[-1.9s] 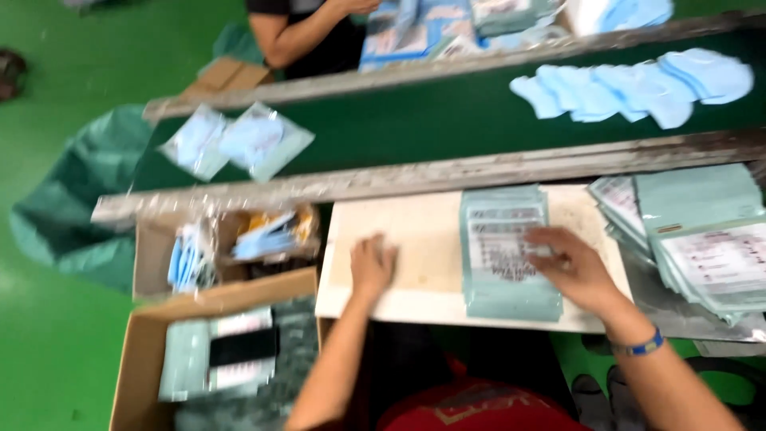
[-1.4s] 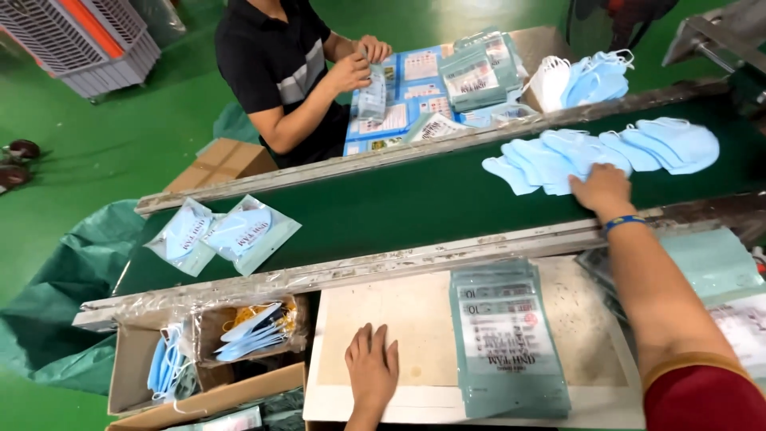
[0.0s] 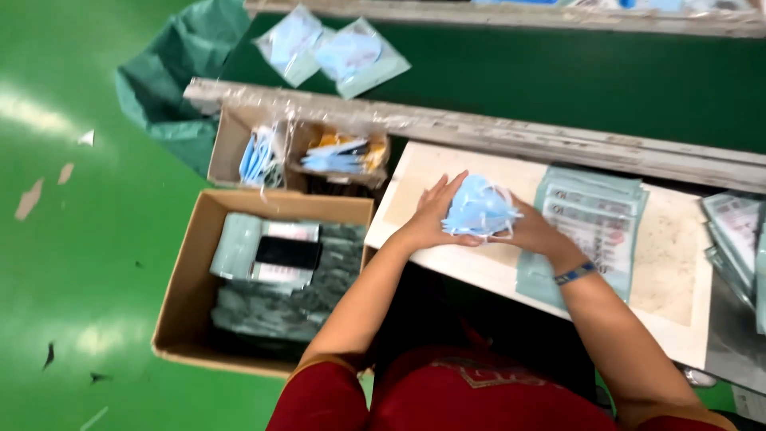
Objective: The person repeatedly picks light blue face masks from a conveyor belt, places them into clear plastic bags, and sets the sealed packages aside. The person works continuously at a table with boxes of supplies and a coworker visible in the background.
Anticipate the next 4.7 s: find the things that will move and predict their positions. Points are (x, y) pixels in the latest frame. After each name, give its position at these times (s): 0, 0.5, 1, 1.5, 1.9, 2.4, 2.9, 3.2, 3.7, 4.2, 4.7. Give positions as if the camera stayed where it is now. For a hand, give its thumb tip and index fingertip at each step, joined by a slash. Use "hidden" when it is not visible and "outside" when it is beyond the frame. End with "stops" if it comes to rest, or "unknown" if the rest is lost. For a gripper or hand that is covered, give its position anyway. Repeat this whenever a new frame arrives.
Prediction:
bunch of light blue masks: (480, 208) (465, 214) (461, 218) (465, 237) (487, 239) (550, 291) (547, 337) (568, 313) (545, 238) (575, 239) (573, 346)
printed clear plastic bag: (580, 249) (580, 249) (580, 249) (580, 249) (580, 249) (580, 235) (587, 241) (603, 263) (588, 227) (558, 243) (570, 324)
left hand: (473, 239)/(463, 174) (465, 254)/(441, 181) (466, 253)/(454, 192) (460, 254)/(454, 219) (475, 278)/(472, 226) (507, 296)/(529, 281) (522, 332)/(519, 335) (524, 320)/(534, 309) (529, 253)/(530, 241) (528, 261)/(538, 256) (548, 298)/(550, 277)
right hand: (484, 238)/(486, 191) (473, 231)/(477, 208) (473, 250)/(483, 195) (473, 249)/(481, 221) (495, 264)/(490, 235) (573, 283)/(574, 277) (586, 272)/(586, 260) (581, 262)/(569, 254) (547, 257)/(555, 227) (510, 296)/(508, 274) (562, 298)/(556, 284)

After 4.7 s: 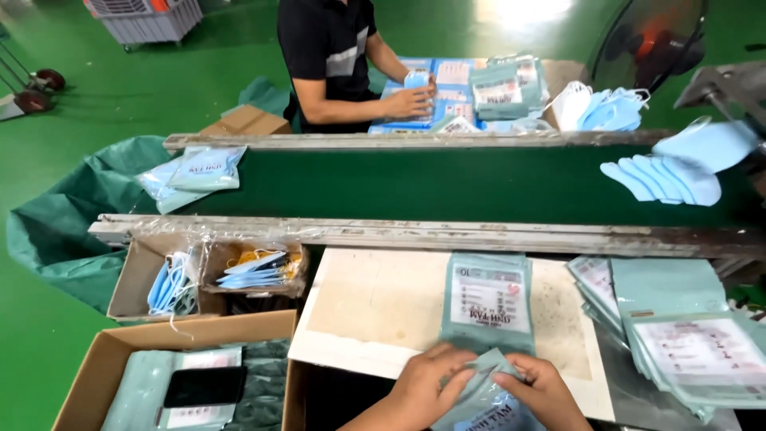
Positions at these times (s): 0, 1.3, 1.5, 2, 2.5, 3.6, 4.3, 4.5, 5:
bunch of light blue masks: (485, 414) (292, 171) stops
printed clear plastic bag: (485, 397) (294, 179) stops
bunch of light blue masks: (661, 180) (661, 180) (661, 180) (573, 166) (468, 169) (417, 277) (434, 279) (456, 306) (500, 339)
printed clear plastic bag: (488, 305) (488, 305) (488, 305) (488, 305) (488, 305) (488, 305) (488, 305) (488, 305) (502, 288)
left hand: (474, 382)/(473, 363) (381, 304)/(369, 283) (382, 302)/(372, 284) (382, 304)/(371, 286) (407, 247)/(392, 227) (413, 330)/(400, 282) (418, 347)/(410, 292) (437, 370)/(436, 335) (500, 374)/(493, 351)
right hand: (494, 385)/(487, 371) (499, 357)/(496, 351) (474, 359)/(472, 353) (579, 188)/(610, 177) (478, 185)/(486, 179) (428, 326)/(418, 297) (437, 344)/(428, 322) (460, 354)/(449, 339) (515, 318)/(519, 316)

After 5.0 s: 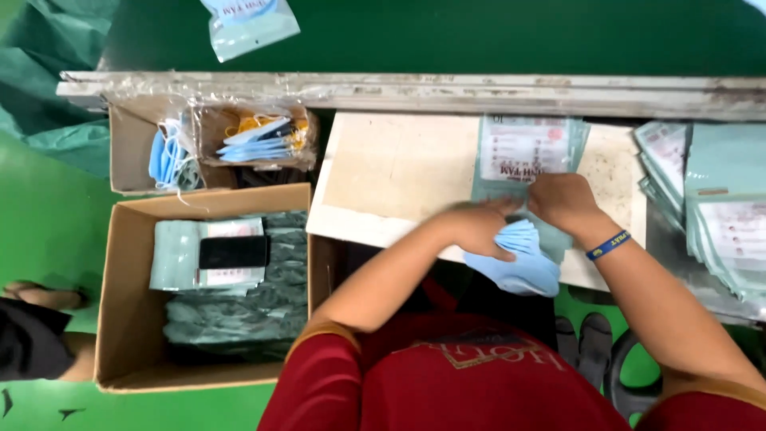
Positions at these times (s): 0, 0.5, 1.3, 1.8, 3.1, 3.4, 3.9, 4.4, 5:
bunch of light blue masks: (518, 260) (492, 259) (472, 211) (511, 269) (502, 267) (486, 277) (237, 59) (148, 58) (148, 58)
printed clear plastic bag: (524, 170) (523, 184) (531, 203) (520, 254) (509, 257) (496, 266) (248, 67) (161, 65) (161, 65)
left hand: (506, 264)/(501, 236) (485, 250)/(499, 223) (482, 219)/(493, 209) (491, 245)/(485, 235) (495, 244)/(487, 219) (492, 241)/(484, 238) (291, 122)/(282, 106) (471, 233)/(458, 192) (467, 234)/(466, 204)
right hand: (532, 199)/(538, 197) (527, 184)/(513, 178) (495, 222)/(495, 187) (516, 240)/(521, 219) (546, 233)/(547, 226) (555, 241)/(554, 232) (614, 198)/(605, 202) (573, 213)/(570, 198) (558, 227)/(562, 209)

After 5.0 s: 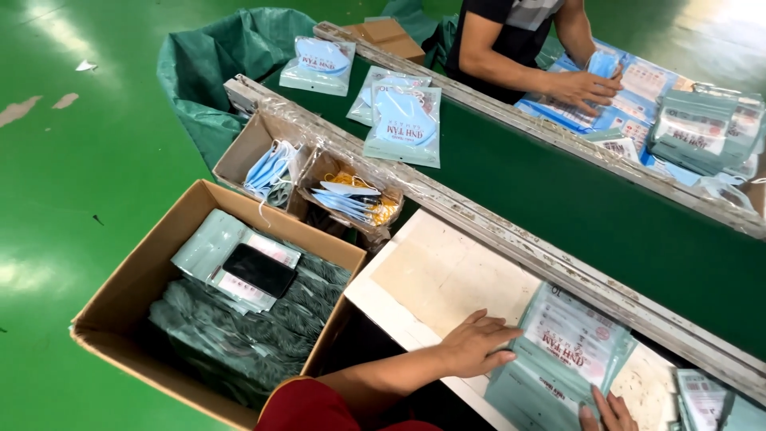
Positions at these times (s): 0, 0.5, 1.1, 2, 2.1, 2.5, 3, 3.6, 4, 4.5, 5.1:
bunch of light blue masks: hidden hidden hidden outside outside outside (726, 245) (648, 231) (668, 244) (478, 282) (464, 312)
left hand: (511, 358)/(519, 330) (511, 355)/(515, 334) (511, 353)/(516, 334) (516, 357)/(523, 339) (514, 351)/(520, 333) (513, 344)/(519, 329) (517, 348)/(525, 333) (596, 198)/(560, 186) (632, 258)/(627, 217) (454, 321)/(462, 267) (446, 319)/(458, 292)
right hand: (582, 406)/(592, 391) (591, 398)/(610, 385) (597, 401)/(602, 383) (602, 408)/(623, 389) (599, 401)/(623, 382) (747, 320)/outside (686, 251)/(724, 257) (647, 264)/(665, 258) (660, 259)/(675, 249) (463, 318)/(487, 271) (458, 337)/(475, 308)

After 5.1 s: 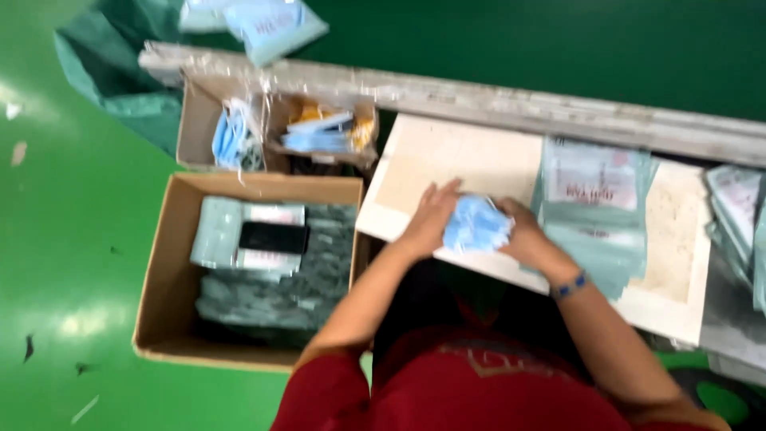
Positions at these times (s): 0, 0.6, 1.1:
bunch of light blue masks: (476, 225) (533, 252) (605, 282)
left hand: (463, 236)/(466, 205) (483, 273)/(492, 237) (577, 285)/(594, 241)
right hand: (481, 247)/(488, 212) (516, 274)/(504, 252) (599, 226)/(601, 225)

